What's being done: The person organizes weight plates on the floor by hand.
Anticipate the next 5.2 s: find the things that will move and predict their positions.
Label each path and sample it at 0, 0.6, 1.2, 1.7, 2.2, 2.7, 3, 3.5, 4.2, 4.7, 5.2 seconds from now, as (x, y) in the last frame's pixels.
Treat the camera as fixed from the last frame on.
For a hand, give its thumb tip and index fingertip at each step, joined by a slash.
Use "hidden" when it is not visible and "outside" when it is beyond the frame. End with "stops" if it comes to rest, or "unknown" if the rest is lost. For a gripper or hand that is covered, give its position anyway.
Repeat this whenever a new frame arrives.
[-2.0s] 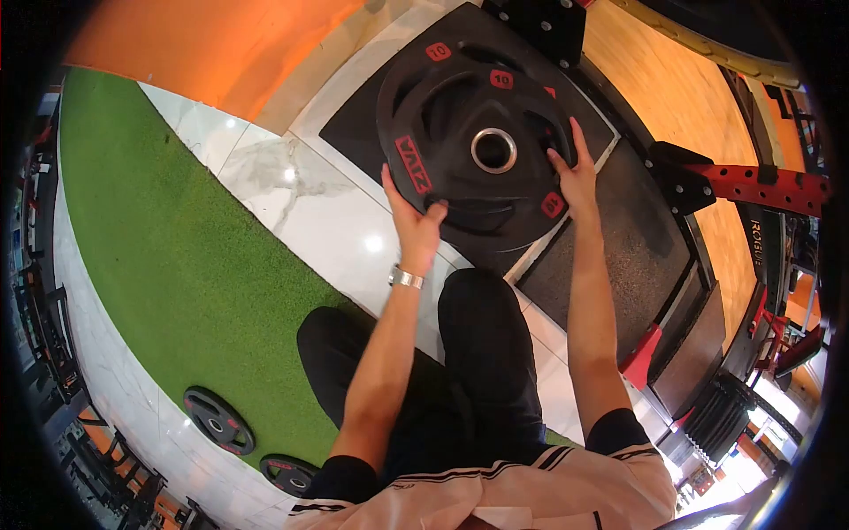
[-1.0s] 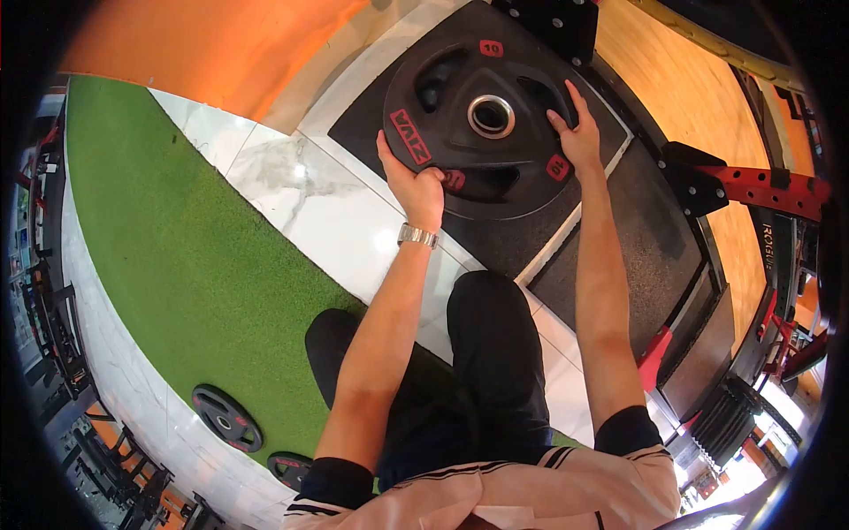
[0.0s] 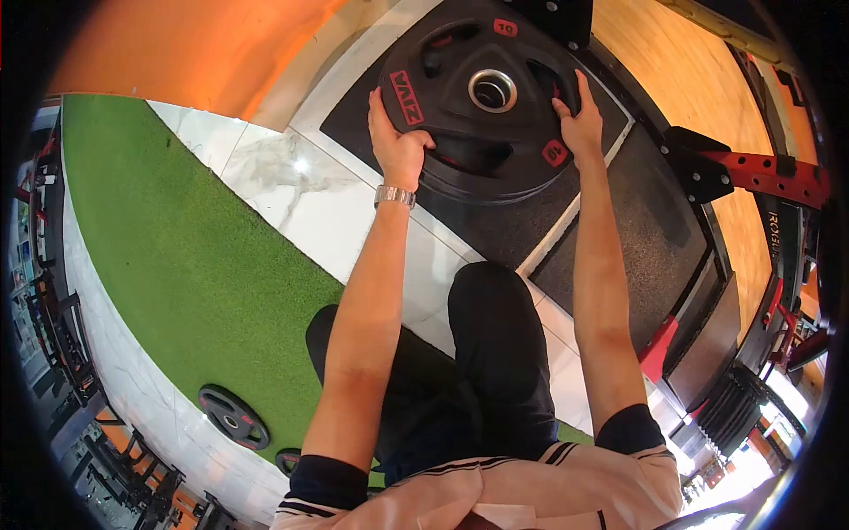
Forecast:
left hand: (424, 139)/(381, 90) (427, 141)/(387, 90) (432, 138)/(378, 94) (273, 293)/(273, 284) (271, 331)/(257, 319) (275, 327)/(261, 315) (279, 327)/(263, 313) (283, 326)/(271, 318) (241, 381)/(233, 378) (230, 407)/(226, 418) (233, 405)/(230, 416)
right hand: (554, 98)/(577, 69) (556, 103)/(578, 72) (494, 147)/(520, 110) (425, 183)/(428, 153) (283, 263)/(266, 255) (282, 260)/(271, 258) (236, 275)/(222, 275) (226, 326)/(218, 327) (218, 329)/(213, 327) (219, 328)/(214, 325) (207, 344)/(205, 337)

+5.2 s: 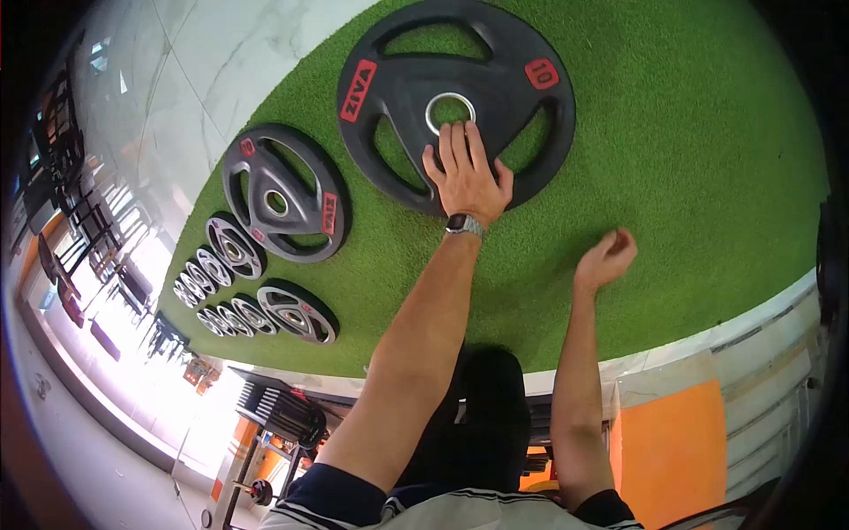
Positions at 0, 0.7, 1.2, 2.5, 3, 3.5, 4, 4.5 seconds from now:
black ZIVA 10 weight plate: (451, 114) (451, 114) (448, 112) (492, 226) (555, 350) (541, 383) (538, 408) (544, 410)
left hand: (495, 164)/(467, 123) (494, 169)/(469, 127) (416, 38)/(385, 4) (441, 227)/(422, 207) (534, 350)/(556, 361) (555, 416)/(578, 424) (536, 419)/(553, 429) (555, 419)/(557, 420)
right hand: (613, 232)/(621, 229) (556, 123)/(578, 91) (549, 119)/(576, 91) (563, 148)/(595, 127) (596, 340)/(624, 332) (570, 384)/(588, 392) (522, 419)/(546, 426) (521, 411)/(549, 414)

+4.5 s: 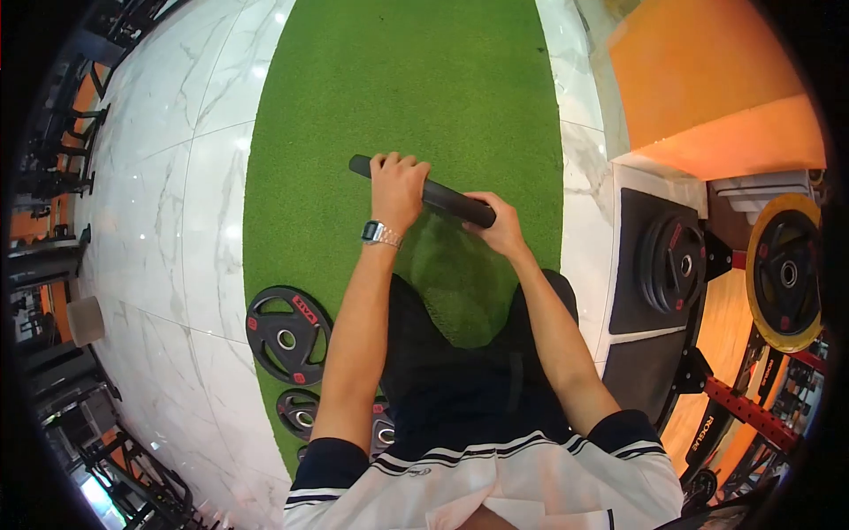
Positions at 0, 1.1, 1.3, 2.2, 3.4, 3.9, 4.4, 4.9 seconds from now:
black ZIVA 10 weight plate: (426, 193) (501, 233) (492, 249) (571, 256) (634, 272) (639, 275) (641, 279) (645, 302)
left hand: (415, 179)/(419, 178) (501, 237)/(523, 219) (487, 257)/(498, 247) (567, 260)/(572, 238) (640, 281)/(652, 268) (650, 289)/(656, 269) (640, 288)/(660, 265) (644, 310)/(652, 294)
right hand: (464, 227)/(464, 196) (523, 262)/(521, 232) (522, 276)/(517, 250) (604, 277)/(608, 252) (650, 289)/(651, 272) (652, 301)/(660, 285) (652, 299)/(660, 286) (656, 318)/(665, 313)

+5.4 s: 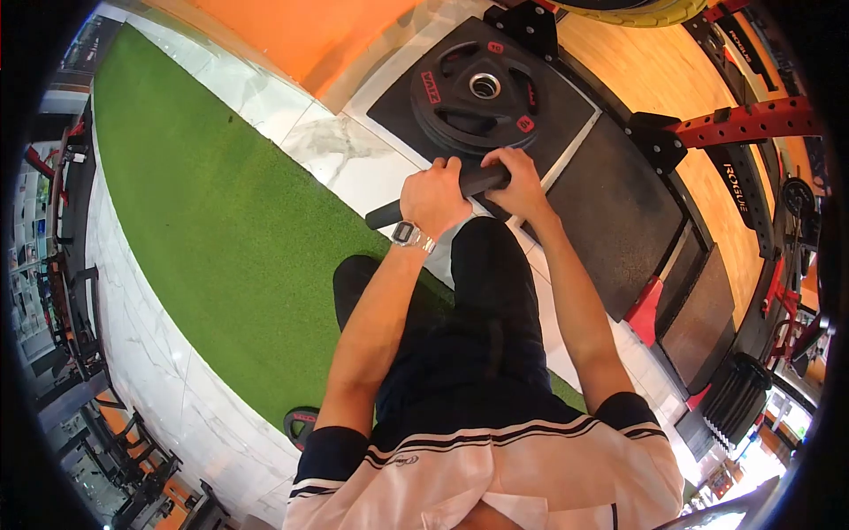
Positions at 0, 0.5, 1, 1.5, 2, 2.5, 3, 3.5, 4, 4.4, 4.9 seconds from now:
black ZIVA 10 weight plate: (442, 195) (495, 179) (500, 153) (488, 148) (486, 140) (484, 140) (487, 140) (488, 144) (488, 145) (487, 158) (485, 154)
left hand: (455, 193)/(451, 175) (457, 189)/(456, 166) (463, 146)/(460, 128) (455, 126)/(451, 112) (452, 124)/(451, 107) (452, 115)/(453, 96) (457, 106)/(458, 88) (458, 104)/(458, 90) (445, 125)/(416, 105) (446, 181)/(443, 184) (429, 161)/(422, 165)
right hand: (489, 191)/(487, 163) (541, 188)/(543, 163) (546, 168)/(551, 145) (547, 153)/(550, 131) (518, 127)/(528, 94) (500, 119)/(508, 92) (502, 112)/(510, 87) (500, 110)/(509, 85) (500, 111)/(510, 89) (502, 113)/(511, 90) (518, 109)/(535, 97)

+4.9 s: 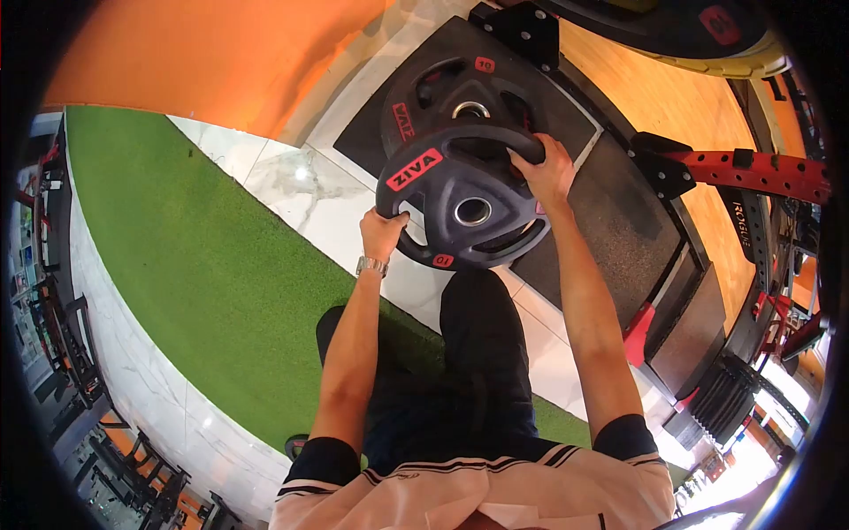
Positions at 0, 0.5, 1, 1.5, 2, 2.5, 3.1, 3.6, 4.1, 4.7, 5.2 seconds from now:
black ZIVA 10 weight plate: (471, 208) (471, 205) (471, 203) (469, 200) (466, 167) (469, 156) (473, 126) (469, 117) (472, 118) (472, 114) (464, 111)
left hand: (406, 214)/(399, 217) (409, 202)/(382, 195) (420, 241)/(389, 228) (414, 244)/(407, 242) (390, 157)/(366, 142) (397, 123)/(378, 104) (397, 140)/(370, 136) (393, 108)/(386, 105) (399, 120)/(392, 118) (397, 119)/(388, 117) (400, 159)/(384, 151)
right hand: (511, 153)/(533, 135) (509, 145)/(524, 117) (501, 144)/(518, 108) (504, 140)/(540, 102) (528, 152)/(563, 153) (532, 159)/(562, 169) (521, 92)/(548, 85) (529, 101)/(550, 103) (524, 92)/(544, 90) (493, 130)/(514, 100) (459, 158)/(461, 127)

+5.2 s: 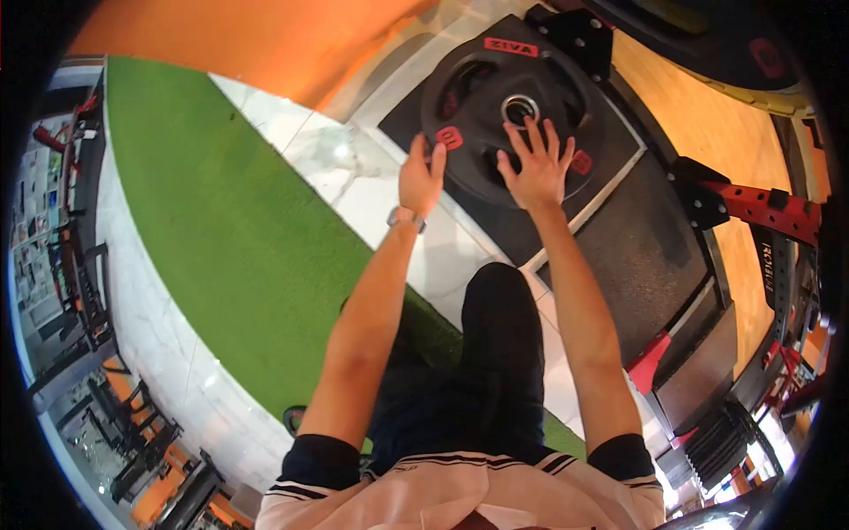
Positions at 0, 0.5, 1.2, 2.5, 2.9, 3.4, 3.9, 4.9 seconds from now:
black ZIVA 10 weight plate: (296, 423) (296, 423) (296, 423) (309, 446) (320, 431) (320, 432) (319, 433) (261, 449)
left hand: (443, 146)/(428, 136) (344, 315)/(341, 307) (370, 412)/(375, 410) (319, 438)/(317, 439) (328, 425)/(329, 427) (329, 428)/(329, 429) (335, 447)/(339, 455) (271, 455)/(265, 462)
right hand: (502, 154)/(507, 123) (485, 200)/(497, 172) (503, 187)/(514, 155) (306, 437)/(292, 438) (299, 423)/(289, 423) (298, 419)/(295, 421) (302, 421)/(295, 419) (250, 443)/(240, 453)

